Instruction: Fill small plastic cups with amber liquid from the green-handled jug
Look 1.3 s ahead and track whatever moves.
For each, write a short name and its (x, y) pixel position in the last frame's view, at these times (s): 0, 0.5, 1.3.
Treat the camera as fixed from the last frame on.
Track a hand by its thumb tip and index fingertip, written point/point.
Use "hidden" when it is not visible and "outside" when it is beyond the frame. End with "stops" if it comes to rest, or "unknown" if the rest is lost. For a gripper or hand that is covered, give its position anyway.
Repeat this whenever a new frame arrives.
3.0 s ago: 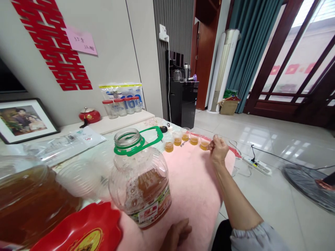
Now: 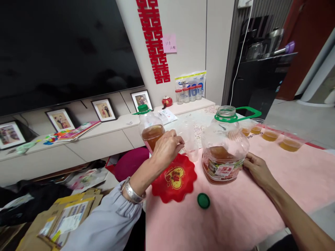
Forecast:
small clear plastic cup: (181, 143) (174, 163) (173, 167)
left hand: (182, 145)/(182, 145) (169, 167)/(171, 168) (168, 172)/(171, 167)

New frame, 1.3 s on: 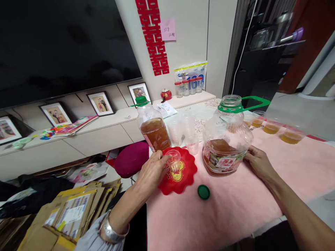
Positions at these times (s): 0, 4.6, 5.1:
open clear jug with green handle: (226, 138) (219, 155) (219, 156)
left hand: (168, 165)/(171, 160) (234, 170)/(228, 152) (233, 170)/(237, 163)
right hand: (236, 151)/(239, 153) (246, 174)/(226, 136) (244, 174)/(221, 136)

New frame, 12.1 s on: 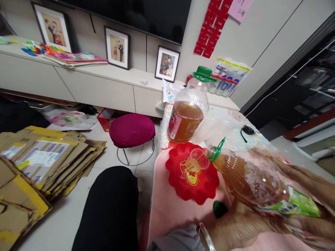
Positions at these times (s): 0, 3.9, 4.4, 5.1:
open clear jug with green handle: (253, 180) (250, 177) (258, 173) (282, 167)

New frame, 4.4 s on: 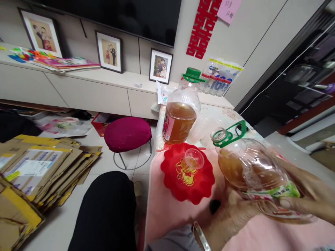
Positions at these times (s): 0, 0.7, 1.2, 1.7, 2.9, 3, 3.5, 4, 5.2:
open clear jug with green handle: (251, 169) (276, 162) (280, 168) (284, 175) (299, 181) stops
small clear plastic cup: (192, 161) (192, 161) (192, 161) (192, 161) (190, 159) (189, 158) (193, 163) (230, 212) (271, 250)
right hand: (274, 199)/(260, 152) (277, 198)/(267, 160) (282, 203)/(266, 160) (284, 205)/(263, 164) (309, 194)/(290, 175) (309, 195)/(291, 176) (331, 207)/(313, 194) (321, 250)/(302, 244) (293, 249)/(288, 249)

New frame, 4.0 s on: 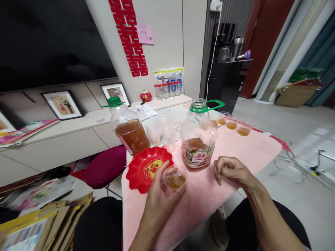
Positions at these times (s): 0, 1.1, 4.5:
small clear plastic cup: (174, 181) (213, 190) (258, 137)
left hand: (184, 184)/(168, 162) (223, 199)/(204, 173) unknown
right hand: (222, 172)/(219, 174) (219, 181)/(222, 183) (252, 138)/(265, 132)

